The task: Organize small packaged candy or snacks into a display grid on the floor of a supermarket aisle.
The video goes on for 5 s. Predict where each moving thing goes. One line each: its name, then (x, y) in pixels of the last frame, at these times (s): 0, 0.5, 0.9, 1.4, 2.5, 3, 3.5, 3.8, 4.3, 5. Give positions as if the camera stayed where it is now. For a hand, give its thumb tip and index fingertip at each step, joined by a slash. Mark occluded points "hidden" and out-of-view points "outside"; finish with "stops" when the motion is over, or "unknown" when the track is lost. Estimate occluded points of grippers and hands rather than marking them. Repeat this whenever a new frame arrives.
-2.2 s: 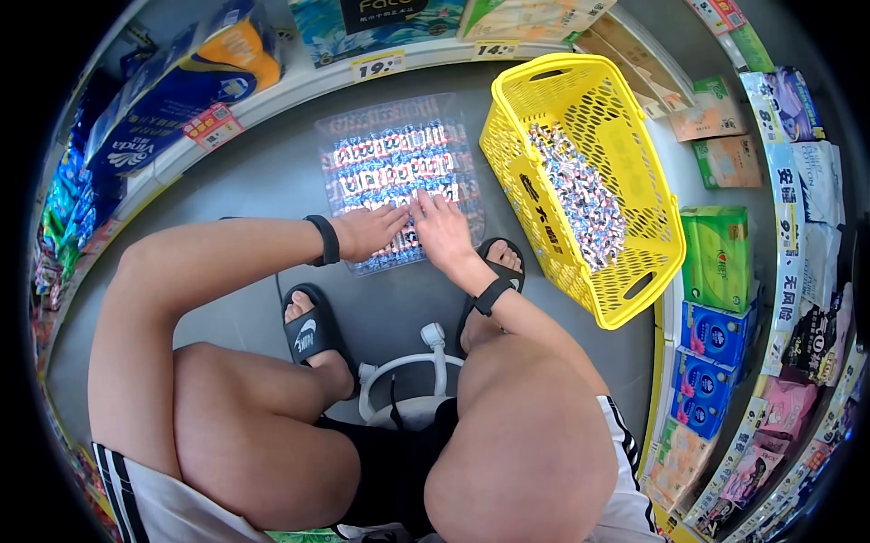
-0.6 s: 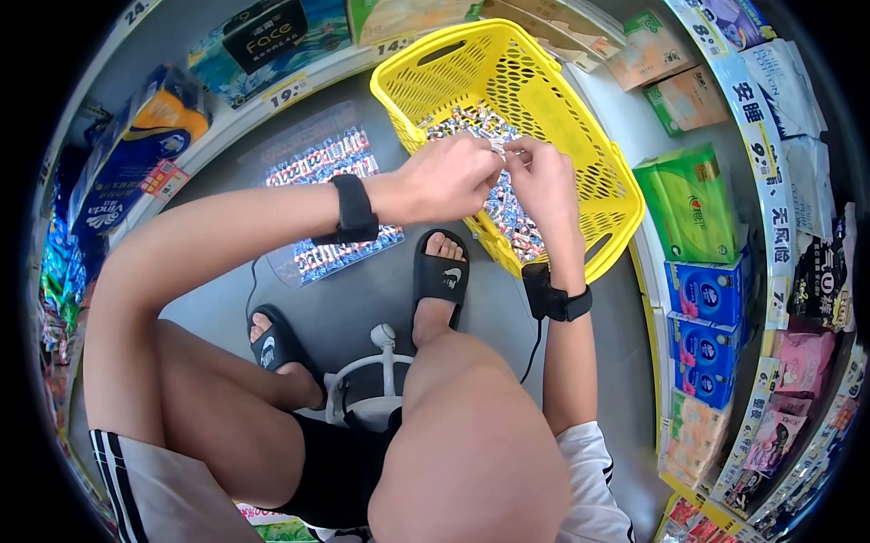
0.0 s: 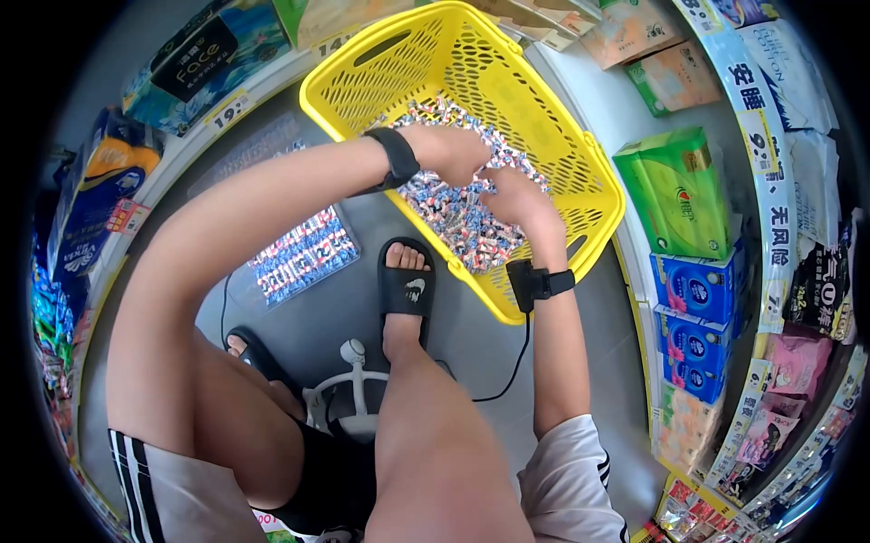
small bunch of wrapped candies: hidden hidden hidden (446, 203) (453, 167) (382, 169) (294, 225) (304, 238) (307, 259) (308, 260)
left hand: (459, 171)/(458, 168) (441, 177)/(439, 175) (438, 197)/(439, 188) (433, 190)/(431, 187) (433, 152)/(443, 152) (348, 170)/(349, 151) (286, 230)/(291, 212) (273, 247)/(284, 214) (297, 300)/(297, 262) (299, 301)/(302, 264)
right hand: (486, 194)/(485, 172) (465, 215)/(447, 209) (465, 222)/(432, 210) (466, 224)/(434, 212) (463, 175)/(453, 161) (397, 172)/(396, 165) (303, 233)/(306, 213) (321, 247)/(318, 238) (320, 252)/(320, 249) (321, 254)/(322, 249)

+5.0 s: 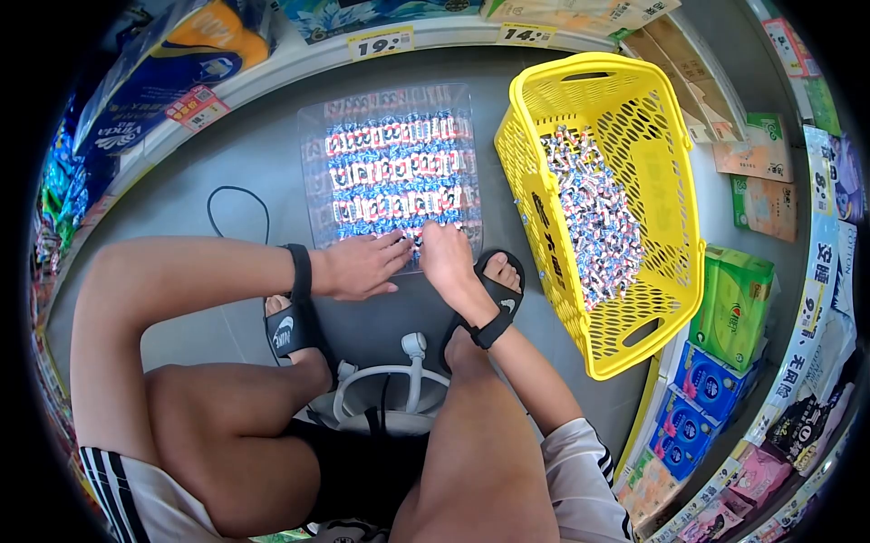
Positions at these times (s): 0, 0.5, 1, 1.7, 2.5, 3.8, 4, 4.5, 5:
small bunch of wrapped candies: hidden hidden hidden hidden hidden hidden (610, 242) (630, 238) (611, 242)
left hand: (394, 284)/(407, 246) (399, 293)/(410, 255) (460, 286)/(469, 269) (599, 276)/(610, 264) (630, 237)/(625, 232) (594, 228)/(603, 228) (596, 228)/(605, 228) (599, 220)/(609, 227) (552, 237)/(607, 231)
right hand: (429, 241)/(431, 236) (426, 246)/(430, 242) (492, 253)/(482, 238) (640, 268)/(636, 249) (637, 251)/(628, 240) (610, 244)/(607, 233) (613, 241)/(610, 233) (628, 245)/(621, 235) (602, 245)/(609, 238)

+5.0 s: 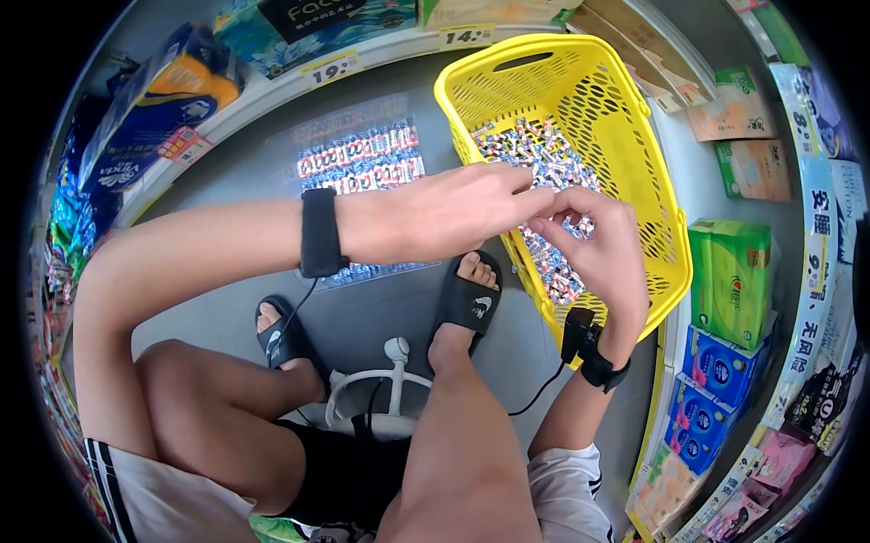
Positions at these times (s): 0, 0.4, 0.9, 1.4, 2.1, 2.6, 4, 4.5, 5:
clear plastic candy bin: (364, 187) (364, 187) (364, 187) (364, 187) (364, 187) (364, 187) (349, 175) (339, 156) (335, 148)
small bunch of wrapped candies: (546, 214) (458, 204) (400, 210) (387, 224) (386, 240) (389, 249) hidden hidden hidden
left hand: (480, 219)/(537, 203) (407, 216)/(450, 189) (358, 226)/(390, 201) (349, 230)/(372, 213) (348, 265)/(376, 230) (362, 283)/(385, 246) (280, 227)/(283, 223) (275, 199)/(277, 196) (272, 206)/(278, 199)
right hand: (538, 219)/(546, 212) (459, 213)/(461, 186) (402, 215)/(406, 199) (384, 228)/(393, 212) (402, 244)/(402, 241) (399, 246)/(403, 244) (428, 185)/(428, 172) (421, 154)/(418, 139) (421, 148)/(420, 140)

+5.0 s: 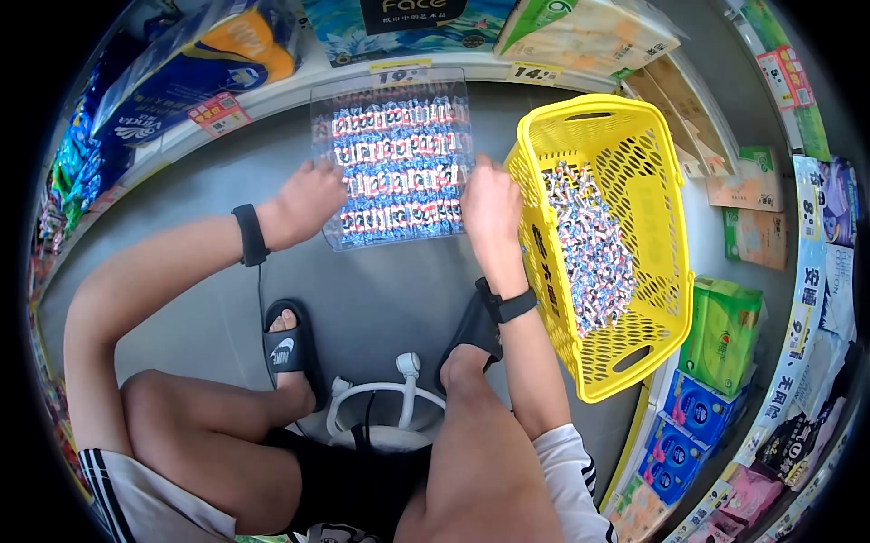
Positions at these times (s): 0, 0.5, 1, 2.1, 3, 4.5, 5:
small bunch of wrapped candies: hidden hidden hidden hidden (594, 276) (454, 214) (420, 196)
left hand: (314, 202)/(322, 197) (480, 277)/(500, 267) (603, 276)/(614, 268) (572, 258)/(572, 257) (582, 263)/(584, 261) (411, 217)/(449, 197) (384, 205)/(406, 183)
right hand: (481, 178)/(481, 169) (586, 223)/(586, 214) (626, 277)/(624, 266) (578, 275)/(565, 257) (587, 278)/(581, 260) (452, 215)/(452, 196) (420, 208)/(429, 191)

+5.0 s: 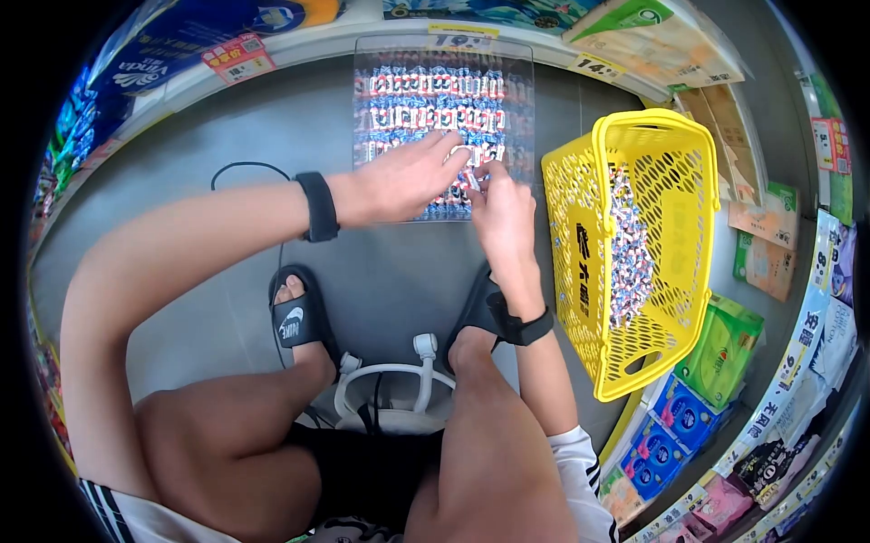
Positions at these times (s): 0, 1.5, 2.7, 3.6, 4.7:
small bunch of wrapped candies: (473, 178) (458, 193) (464, 193) (461, 192) hidden
left hand: (434, 183)/(464, 163) (434, 235)/(448, 193) (442, 232)/(455, 193) (444, 232)/(450, 198) (644, 287)/(643, 278)
right hand: (469, 190)/(480, 173) (472, 194)/(483, 181) (471, 196)/(482, 183) (476, 191)/(483, 183) (666, 269)/(673, 255)

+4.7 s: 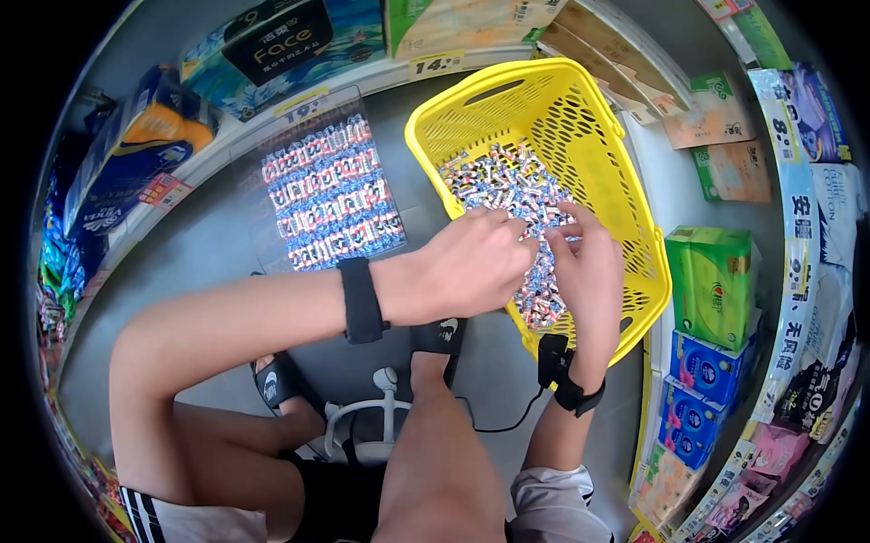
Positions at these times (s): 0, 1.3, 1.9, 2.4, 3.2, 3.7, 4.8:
small bunch of wrapped candies: hidden hidden (529, 236) (554, 235) (523, 198) (438, 226) (332, 255)
left hand: (517, 260)/(513, 251) (507, 222)/(499, 218) (502, 229)/(503, 228) (512, 238)/(515, 234) (483, 212)/(505, 200) (386, 254)/(425, 226) (316, 267)/(327, 248)
right hand: (554, 229)/(563, 209) (512, 254)/(505, 243) (543, 251)/(523, 232) (540, 240)/(533, 224) (519, 203)/(521, 180) (441, 237)/(441, 209) (337, 262)/(341, 253)

